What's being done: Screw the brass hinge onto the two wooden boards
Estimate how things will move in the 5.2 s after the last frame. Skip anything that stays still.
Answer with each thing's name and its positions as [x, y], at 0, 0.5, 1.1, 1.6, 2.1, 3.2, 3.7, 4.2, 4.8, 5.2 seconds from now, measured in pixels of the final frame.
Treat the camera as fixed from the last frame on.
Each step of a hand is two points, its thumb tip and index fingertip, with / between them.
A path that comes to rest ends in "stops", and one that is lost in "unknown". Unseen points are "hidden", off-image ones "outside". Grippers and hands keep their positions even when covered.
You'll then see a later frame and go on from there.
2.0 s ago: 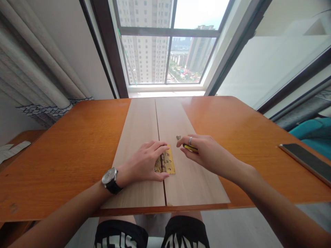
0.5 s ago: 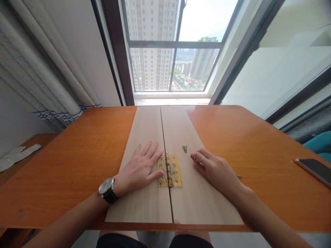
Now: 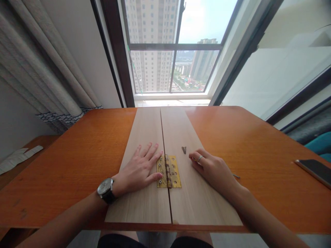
yellow and black screwdriver: [200, 163] [201, 161] [200, 160] [201, 159] [206, 145] [205, 145] [205, 145] [205, 145] [195, 141] [186, 152]
right hand: [193, 160]/[191, 160] [196, 157]/[194, 157] [194, 157]/[193, 156] [194, 157]/[193, 157] [203, 143]/[199, 143] [202, 143]/[200, 144] [202, 143]/[200, 143] [202, 144]/[200, 143] [191, 140]/[187, 139] [178, 151]/[175, 152]

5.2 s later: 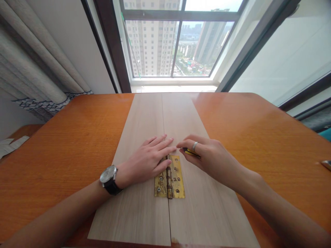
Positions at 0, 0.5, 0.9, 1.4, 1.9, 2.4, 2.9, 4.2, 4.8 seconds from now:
yellow and black screwdriver: [193, 153] [195, 156] [192, 161] [193, 163] [192, 164] [192, 164] [190, 163] [245, 155] [216, 143]
small metal screw: [185, 148] [180, 151] [176, 157] stops
left hand: [171, 161]/[176, 151] [170, 162]/[177, 149] [170, 162]/[174, 152] [171, 163]/[175, 152] [171, 163]/[175, 153] [171, 163]/[177, 150] [170, 164]/[177, 150] [174, 159]/[176, 162] [175, 160]/[174, 163]
right hand: [182, 151]/[178, 152] [181, 152]/[181, 154] [178, 156]/[180, 161] [180, 158]/[183, 165] [179, 158]/[184, 165] [180, 159]/[184, 165] [180, 160]/[185, 165] [234, 122]/[228, 120] [236, 102]/[247, 107]

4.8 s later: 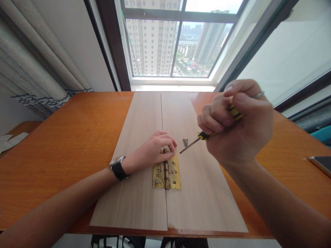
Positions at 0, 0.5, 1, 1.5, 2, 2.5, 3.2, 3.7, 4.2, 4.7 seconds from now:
yellow and black screwdriver: [208, 133] [189, 134] [186, 136] [176, 127] [183, 128] [184, 126] [185, 126] [181, 125] stops
right hand: [226, 95]/[235, 100] [198, 100]/[207, 110] [190, 98]/[199, 112] [175, 122]/[166, 114] [171, 126]/[177, 117] [185, 132]/[174, 114] [177, 133]/[192, 124] [180, 128]/[167, 109] [176, 127]/[180, 119] [173, 124]/[170, 105]

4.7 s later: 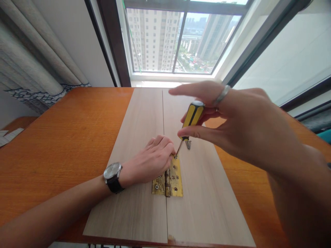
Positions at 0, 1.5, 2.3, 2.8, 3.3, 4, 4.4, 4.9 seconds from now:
yellow and black screwdriver: [189, 127] [194, 133] [194, 148] [191, 145] [182, 143] [192, 142] [200, 141] [201, 139]
small metal screw: [175, 156] [175, 156] [176, 158] [172, 173] [173, 178] [173, 187] [174, 178] [176, 174]
left hand: [169, 156]/[171, 159] [169, 156]/[173, 157] [171, 156]/[174, 157] [169, 150]/[174, 156] [176, 155]/[181, 154] [192, 151]/[191, 158] [212, 157]/[202, 158] [208, 161]/[197, 141]
right hand: [178, 128]/[174, 106] [190, 132]/[185, 132] [192, 153]/[192, 153] [202, 144]/[178, 133] [175, 130]/[167, 128] [198, 153]/[179, 121] [183, 138]/[200, 135] [187, 128]/[191, 127]

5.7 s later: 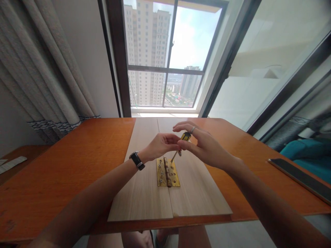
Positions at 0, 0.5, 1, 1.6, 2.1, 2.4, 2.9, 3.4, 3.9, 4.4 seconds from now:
yellow and black screwdriver: [183, 141] [181, 142] [177, 140] [184, 143] [180, 143] [178, 141] [181, 142] [180, 142] [179, 146] [177, 152]
left hand: [186, 149]/[183, 147] [188, 154]/[183, 148] [184, 154]/[180, 143] [186, 155]/[184, 146] [182, 150]/[182, 148] [184, 155]/[179, 146] [185, 154]/[184, 146] [184, 154]/[184, 149] [183, 152]/[181, 151] [186, 153]/[187, 159]
right hand: [178, 140]/[175, 136] [172, 138]/[173, 136] [171, 139]/[180, 134] [177, 134]/[187, 139] [178, 141]/[179, 141] [174, 141]/[177, 137] [175, 140]/[185, 137] [176, 139]/[180, 137] [181, 147]/[178, 145] [180, 150]/[180, 146]

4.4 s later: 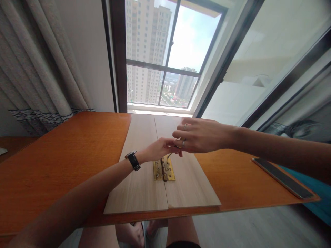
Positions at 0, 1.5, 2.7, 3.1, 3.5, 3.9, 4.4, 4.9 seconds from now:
yellow and black screwdriver: [175, 149] [173, 150] [185, 126] [193, 143] [178, 142] [180, 136] [182, 138] [182, 142]
small metal screw: [168, 158] [169, 158] hidden [169, 155] [173, 148] [169, 154] [169, 161] [169, 162]
left hand: [184, 150]/[183, 155] [182, 152]/[180, 150] [160, 145]/[161, 151] [169, 153]/[168, 155] [176, 147]/[172, 147] [169, 156]/[173, 151] [168, 162]/[170, 163] [168, 163]/[169, 164]
right hand: [178, 147]/[178, 143] [180, 148]/[180, 147] [182, 124]/[186, 125] [194, 146]/[190, 144] [175, 149]/[174, 142] [178, 140]/[177, 137] [180, 142]/[179, 139] [180, 145]/[179, 142]

